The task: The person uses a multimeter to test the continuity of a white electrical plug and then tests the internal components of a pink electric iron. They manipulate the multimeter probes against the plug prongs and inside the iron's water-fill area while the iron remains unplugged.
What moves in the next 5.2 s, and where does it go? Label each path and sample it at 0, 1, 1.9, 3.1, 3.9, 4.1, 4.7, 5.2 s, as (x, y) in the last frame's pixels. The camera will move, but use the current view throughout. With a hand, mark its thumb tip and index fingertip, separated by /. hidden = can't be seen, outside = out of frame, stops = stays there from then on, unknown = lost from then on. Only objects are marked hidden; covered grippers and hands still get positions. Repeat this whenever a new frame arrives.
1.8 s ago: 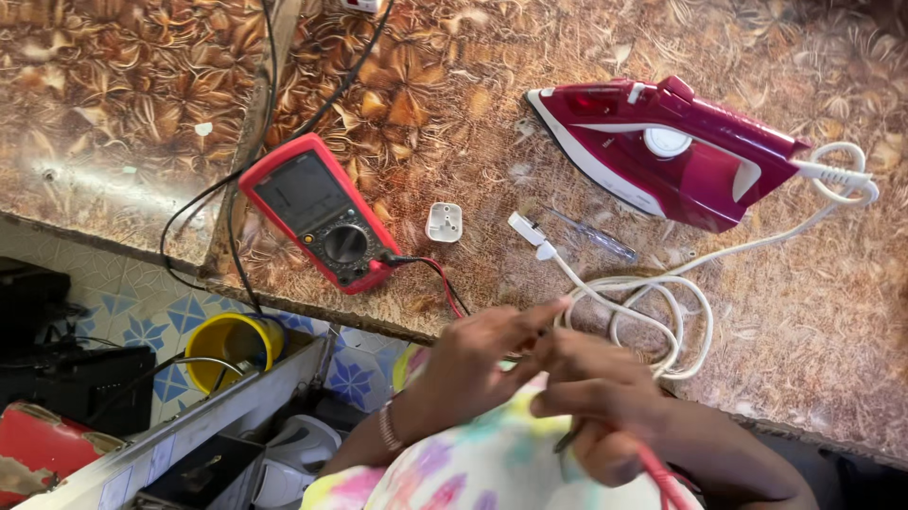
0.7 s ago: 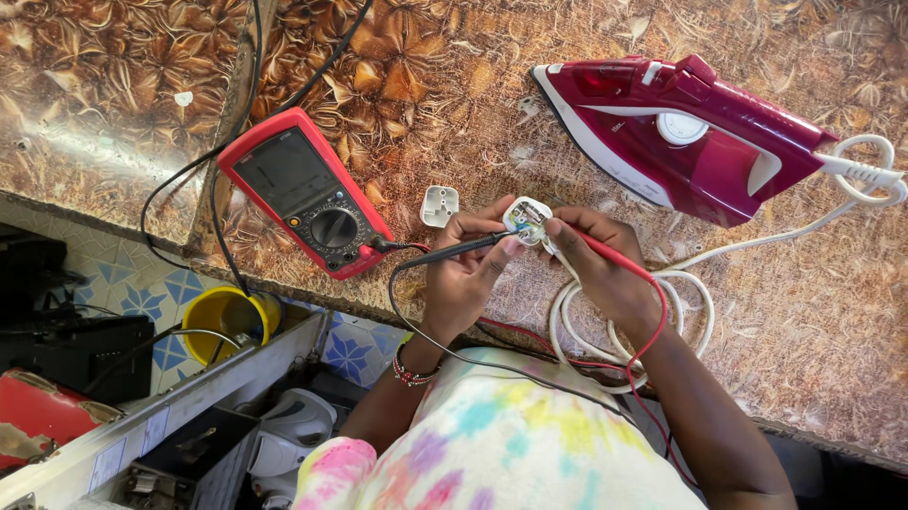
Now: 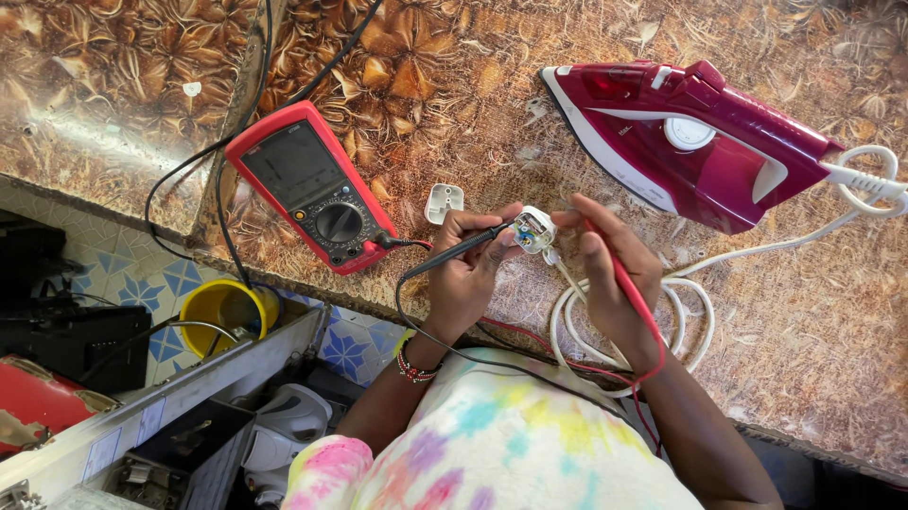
black multimeter probe: (463, 248) (462, 247) (466, 260) (466, 272) (468, 279) (469, 276) stops
red multimeter probe: (624, 280) (625, 281) (637, 259) (590, 276) (592, 275) (661, 295) (728, 134) (711, 130)
left hand: (512, 234)/(498, 224) (515, 233)/(502, 225) (522, 249)/(511, 239) (521, 250)/(511, 245) stops
right hand: (585, 236)/(576, 204) (553, 261)/(560, 243) (584, 243)/(587, 222) (547, 250)/(558, 236) (546, 247)/(561, 237) (612, 233)/(600, 222) (682, 161)/(707, 72) (675, 151)/(710, 94)

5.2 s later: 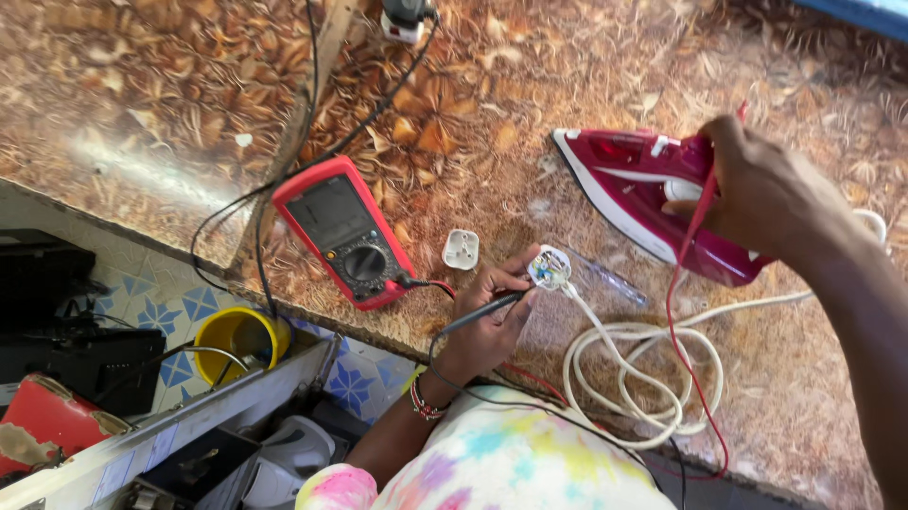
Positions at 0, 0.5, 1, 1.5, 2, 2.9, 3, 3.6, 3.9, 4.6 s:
red multimeter probe: (708, 191) (710, 181) (709, 186) (709, 182) (711, 187) (713, 184) (707, 183) (710, 188) (711, 179) (758, 306)
right hand: (675, 208)/(706, 159) (661, 202)/(708, 159) (666, 194)/(711, 164) (657, 190)/(708, 156) (672, 213)/(708, 156) (668, 217)/(712, 154) (658, 192)/(713, 151) (681, 211)/(709, 158) (659, 207)/(712, 159) (727, 253)/(645, 206)

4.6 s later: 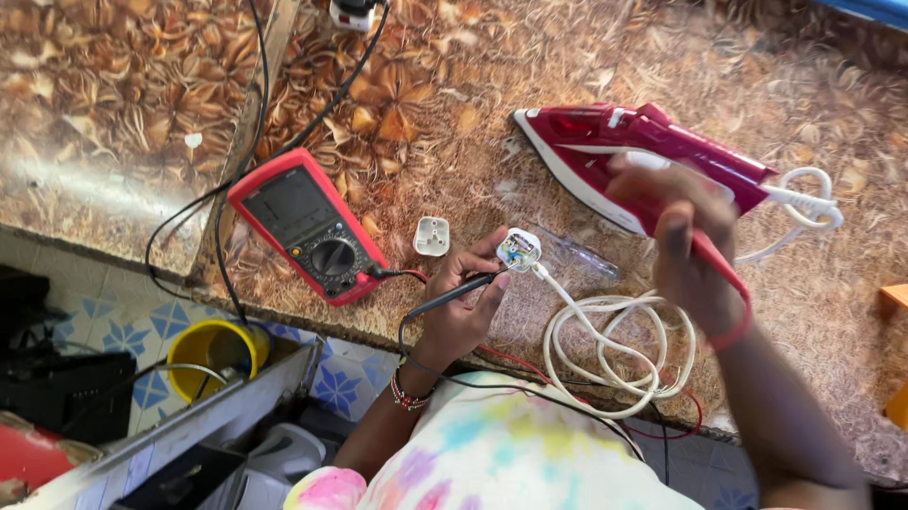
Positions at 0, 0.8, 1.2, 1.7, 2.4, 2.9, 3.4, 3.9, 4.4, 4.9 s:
white electrical plug with cord: (519, 249) (521, 250) (520, 250) (519, 250) (513, 246) (512, 247) (508, 245) (525, 236) (578, 229) (682, 223)
white plug cover: (431, 237) (431, 237) (431, 237) (431, 237) (431, 237) (431, 237) (431, 237) (431, 237) (441, 230) (451, 223)
black multimeter probe: (454, 293) (456, 296) (457, 299) (458, 300) (458, 291) (482, 342) (501, 290) stops
red multimeter probe: (714, 258) (600, 280) (589, 281) (578, 281) (626, 298) (608, 306) (698, 285) stops
left hand: (507, 275)/(494, 272) (507, 278)/(496, 274) (508, 279)/(500, 275) (508, 279)/(498, 276) (505, 274)/(494, 269) (513, 344)/(510, 321) (437, 368)/(432, 360) (456, 290)/(449, 262) (443, 256)/(448, 216) (455, 235)/(453, 204)
right hand: (684, 212)/(606, 176) (551, 272)/(552, 253) (543, 272)/(547, 253) (538, 271)/(543, 254) (586, 270)/(571, 253) (619, 296)/(590, 276) (520, 265)/(510, 227) (537, 244)/(522, 231) (588, 244)/(576, 223) (715, 239)/(685, 212)

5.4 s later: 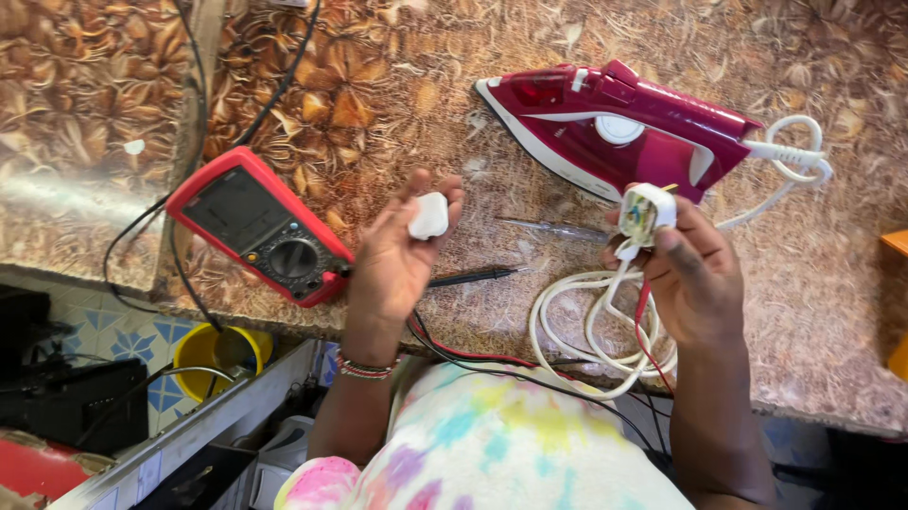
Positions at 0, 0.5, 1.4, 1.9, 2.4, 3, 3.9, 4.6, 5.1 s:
white electrical plug with cord: (647, 214) (551, 227) (571, 226) (547, 231) (494, 249) (483, 253) (465, 261) (471, 255) (476, 262)
white plug cover: (428, 215) (450, 234) (463, 255) (471, 251) (478, 255) (469, 243) (453, 253) (461, 253) (462, 257)
left hand: (418, 203)/(424, 176) (489, 244)/(464, 192) (420, 214)/(492, 223) (454, 230)/(489, 201) (469, 239)/(499, 199) (493, 252)/(492, 210) (467, 268)/(468, 219) (483, 272)/(475, 226) (478, 274)/(478, 232)
right hand: (665, 237)/(640, 199) (557, 259)/(547, 211) (606, 216)/(559, 232) (577, 248)/(540, 223) (491, 279)/(508, 235) (544, 260)/(547, 228) (584, 206)/(590, 205) (490, 266)/(491, 254) (504, 278)/(504, 270)

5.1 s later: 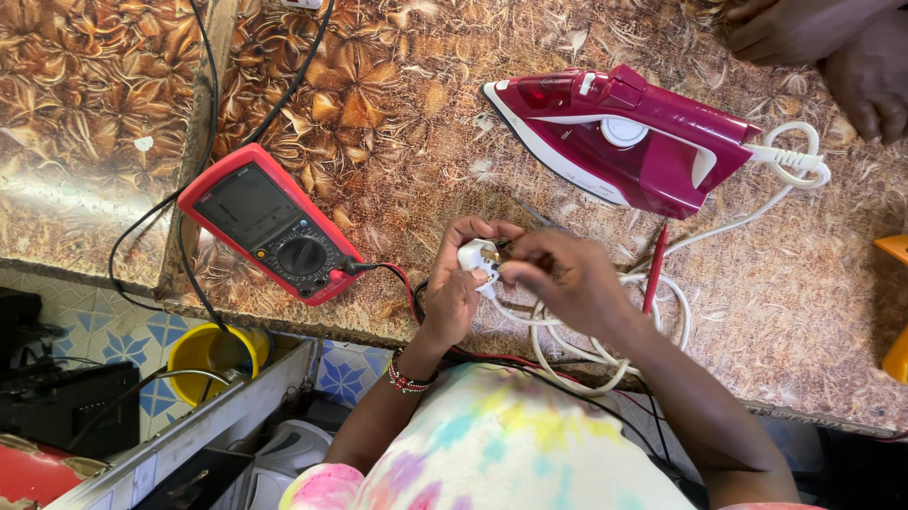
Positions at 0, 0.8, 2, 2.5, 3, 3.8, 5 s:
white electrical plug with cord: (482, 262) (462, 265) (466, 265) (464, 266) (467, 268) (464, 274) (476, 249)
white plug cover: (470, 256) (451, 256) (455, 257) (453, 259) (456, 259) (453, 262) (465, 247)
clear-handled tester screwdriver: (546, 221) (527, 280) (530, 273) (532, 273) (534, 263) (563, 273) (577, 284)
left hand: (485, 273)/(485, 232) (470, 267)/(466, 236) (473, 275)/(470, 239) (459, 269)/(467, 241) (459, 265)/(475, 245) (460, 254)/(472, 246) (429, 224)/(499, 221)
right hand: (510, 278)/(510, 270) (570, 307)/(565, 294) (555, 293)/(573, 287) (560, 299)/(559, 273) (565, 278)/(569, 282) (554, 294)/(563, 272) (573, 298)/(572, 277)

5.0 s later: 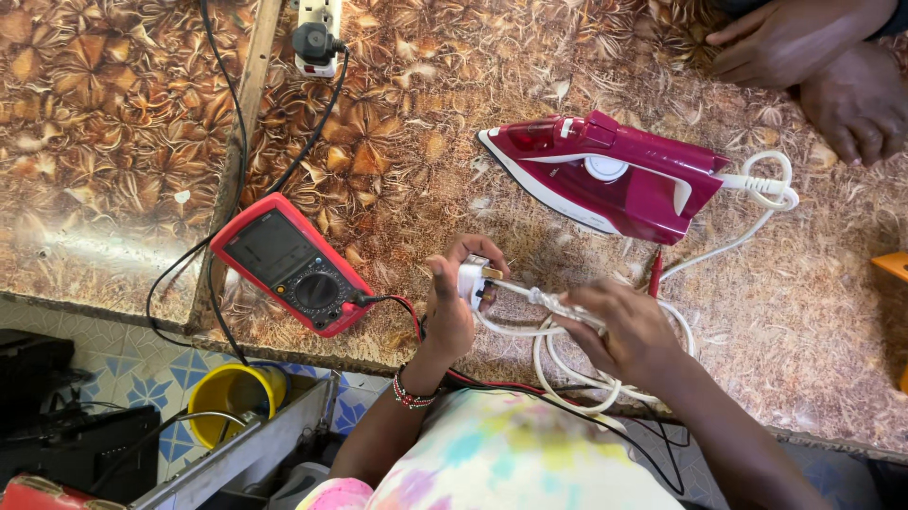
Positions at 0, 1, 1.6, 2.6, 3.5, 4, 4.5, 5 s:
white plug cover: (465, 279) hidden hidden (435, 258) (435, 258) hidden hidden hidden
clear-handled tester screwdriver: (550, 302) (532, 304) (520, 316) (715, 176) (733, 175) (743, 174) (767, 184) (717, 227)
pink electric iron: (606, 176) (606, 176) (606, 176) (616, 179) (625, 161) (632, 192) (630, 194) (615, 206)
left hand: (429, 259)/(494, 253) (500, 261)/(521, 271) (504, 283)/(523, 292) (594, 183)/(566, 156) (605, 170)/(577, 146) (578, 225)/(575, 169) (533, 231)/(534, 186) (590, 227)/(617, 170)
right hand: (566, 322)/(564, 302) (547, 324)/(541, 305) (537, 323)/(528, 324) (684, 174)/(721, 131) unknown

